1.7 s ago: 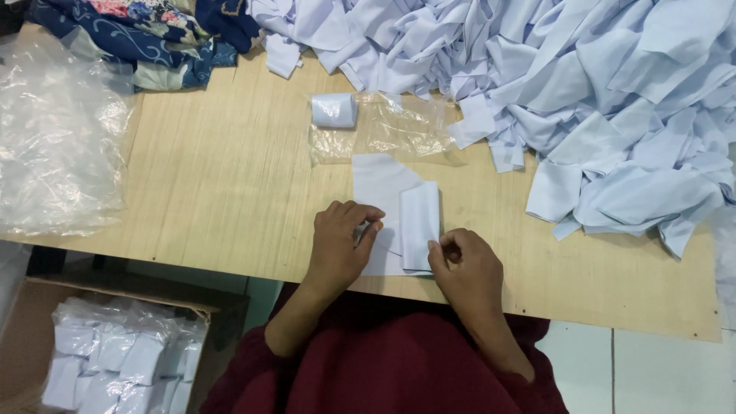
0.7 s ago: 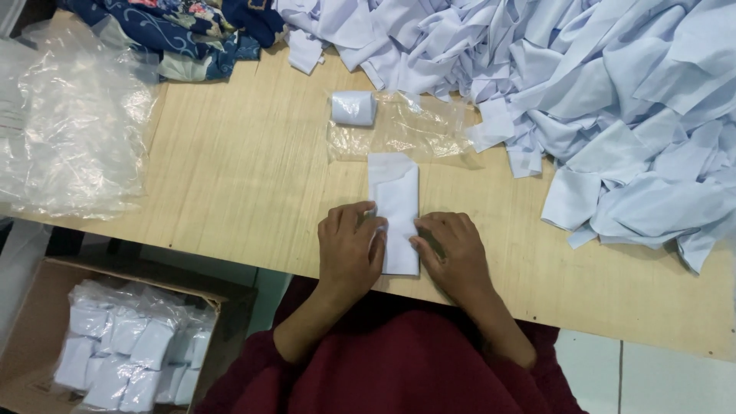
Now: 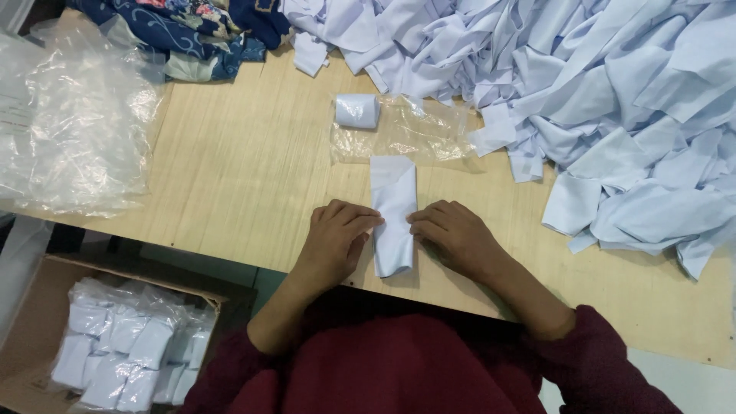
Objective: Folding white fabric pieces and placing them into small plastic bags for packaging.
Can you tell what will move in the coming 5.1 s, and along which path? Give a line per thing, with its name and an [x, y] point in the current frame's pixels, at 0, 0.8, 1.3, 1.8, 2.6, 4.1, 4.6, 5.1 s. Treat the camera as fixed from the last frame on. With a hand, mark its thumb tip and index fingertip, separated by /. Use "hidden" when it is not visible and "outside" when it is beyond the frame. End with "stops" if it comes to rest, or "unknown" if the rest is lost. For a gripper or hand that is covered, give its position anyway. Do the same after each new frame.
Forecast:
white fabric piece: [394, 216] [394, 180] [396, 180] [435, 155] [427, 191] [443, 150] [502, 135] [477, 151]
left hand: [366, 236]/[379, 224] [373, 182]/[370, 181] [381, 176]/[372, 174] [435, 152]/[431, 146] [418, 217]/[411, 204] [443, 153]/[438, 137] [429, 140]/[422, 134] [445, 153]/[442, 140]
right hand: [415, 235]/[415, 231] [409, 185]/[414, 185] [411, 184]/[417, 180] [453, 160]/[460, 163] [442, 207]/[452, 205] [484, 151]/[488, 124] [521, 139]/[526, 133] [487, 151]/[495, 143]

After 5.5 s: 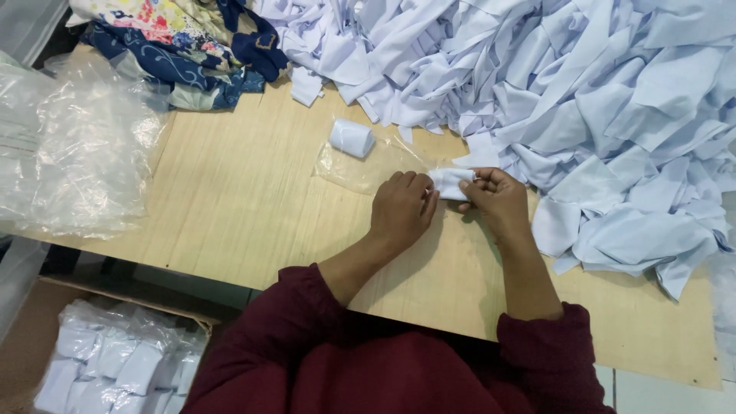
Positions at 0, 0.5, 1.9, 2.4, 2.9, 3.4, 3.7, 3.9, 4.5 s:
white fabric piece: [451, 184] [421, 183] [403, 192] [380, 188] [371, 189] [363, 192] [361, 192] [364, 194] [371, 194]
small clear plastic bag: [379, 164] [383, 170] [381, 177] [366, 177] [360, 178] [359, 179] stops
left hand: [436, 191]/[429, 189] [452, 207]/[444, 196] [426, 239]/[418, 202] [426, 235]/[409, 190] [422, 236]/[406, 191] [341, 192]/[339, 180] [348, 197]/[335, 172] [370, 205]/[366, 178] [359, 206]/[358, 167]
right hand: [461, 184]/[467, 175] [438, 190]/[443, 182] [421, 198]/[425, 189] [406, 185]/[407, 177] [401, 184]/[405, 184] [402, 191]/[402, 191] [405, 191]/[402, 195] [402, 191]/[403, 196] [384, 198]/[386, 187]

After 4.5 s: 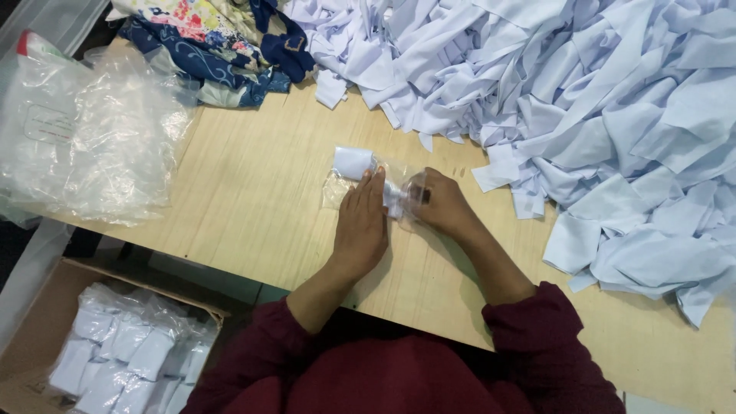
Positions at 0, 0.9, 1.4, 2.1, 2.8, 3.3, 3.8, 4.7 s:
white fabric piece: [391, 199] [418, 227] [421, 231] [441, 224] [492, 201] [431, 182] [394, 189] [360, 193]
small clear plastic bag: [376, 185] [393, 182] [393, 182] [393, 182] [393, 182] [385, 178] [362, 178] [352, 181]
left hand: [379, 210]/[381, 172] [408, 216]/[425, 204] [419, 222]/[433, 208] [423, 230]/[414, 202] [401, 206]/[403, 196] [414, 222]/[409, 183] [410, 225]/[402, 185] [402, 223]/[392, 180]
right hand: [404, 203]/[405, 193] [435, 248]/[430, 240] [444, 226]/[443, 217] [461, 226]/[465, 200] [513, 211]/[513, 198] [454, 184]/[454, 177] [408, 194]/[412, 189] [397, 200]/[393, 199]

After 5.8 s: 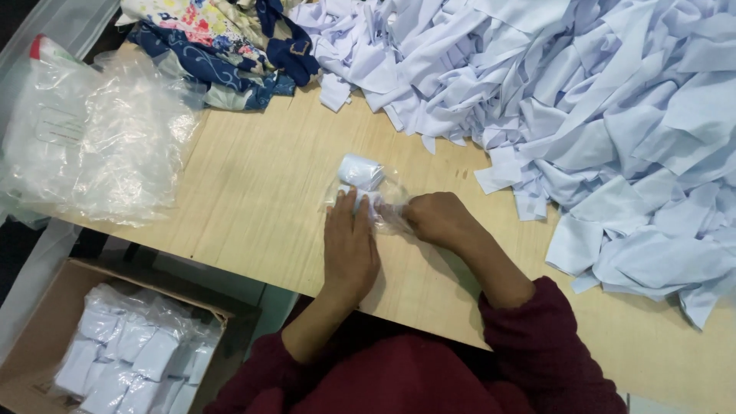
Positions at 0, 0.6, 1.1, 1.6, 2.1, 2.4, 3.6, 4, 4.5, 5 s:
white fabric piece: [360, 204] [350, 198] [380, 176] stops
small clear plastic bag: [369, 195] [370, 192] [415, 178] [425, 174] stops
long white fabric strip: hidden hidden hidden hidden [713, 283] [687, 273] [512, 265] [499, 260] [474, 264] [533, 286]
left hand: [364, 230]/[365, 198] [382, 234]/[373, 199] [422, 217]/[397, 177] [427, 217]/[413, 181] [646, 218]/[647, 214] [678, 250]/[676, 245] [424, 226]/[415, 219] [420, 273]/[409, 234] [357, 249]/[353, 209] [353, 247]/[356, 218]
right hand: [409, 217]/[415, 225] [404, 217]/[409, 226] [467, 195]/[458, 201] [490, 185]/[484, 179] outside [724, 294]/[711, 288] [453, 253]/[460, 249] [455, 247]/[456, 245] [612, 244]/[616, 250] [692, 380]/outside

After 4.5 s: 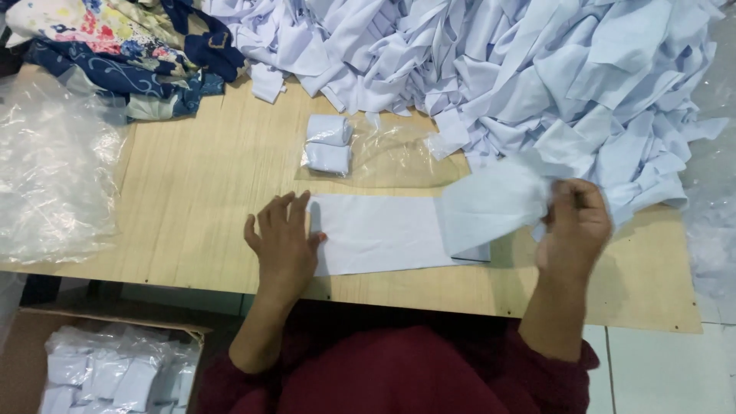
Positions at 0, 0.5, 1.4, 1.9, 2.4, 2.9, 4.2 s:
long white fabric strip: [431, 229] [492, 239] [407, 240] [402, 239] [400, 238] [399, 254] [410, 257]
left hand: [317, 236]/[304, 196] [313, 235]/[310, 205] [341, 220]/[337, 205] [324, 234]/[316, 209] [325, 207]/[323, 184] [316, 237]/[324, 231] [373, 241]/[384, 249]
right hand: [558, 184]/[562, 189] [649, 297]/[698, 273] [485, 243]/[496, 229] [485, 244]/[500, 221] [485, 217]/[491, 202] [487, 243]/[482, 239] [479, 258]/[492, 257]

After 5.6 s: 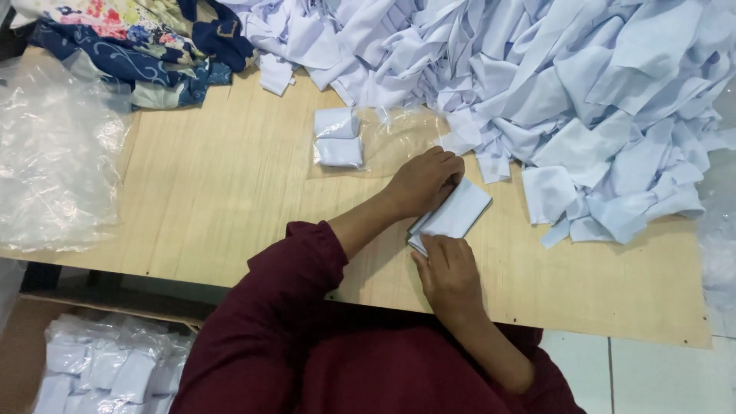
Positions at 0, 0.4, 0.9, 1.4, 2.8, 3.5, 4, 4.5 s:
long white fabric strip: [452, 216] [450, 209] [461, 168] [425, 166] [425, 176] [440, 166] [441, 157] [422, 149]
left hand: [452, 188]/[454, 182] [443, 178]/[444, 178] [425, 165]/[419, 165] [400, 149]/[391, 146] [412, 156]/[421, 160] [425, 160]/[422, 158] [404, 139]/[406, 155] [414, 145]/[421, 144]
right hand: [413, 250]/[421, 238] [426, 239]/[425, 234] [493, 159]/[491, 151] [455, 157]/[463, 146] [427, 168]/[427, 164] [445, 172]/[445, 174] [431, 172]/[431, 164] [423, 172]/[415, 163]

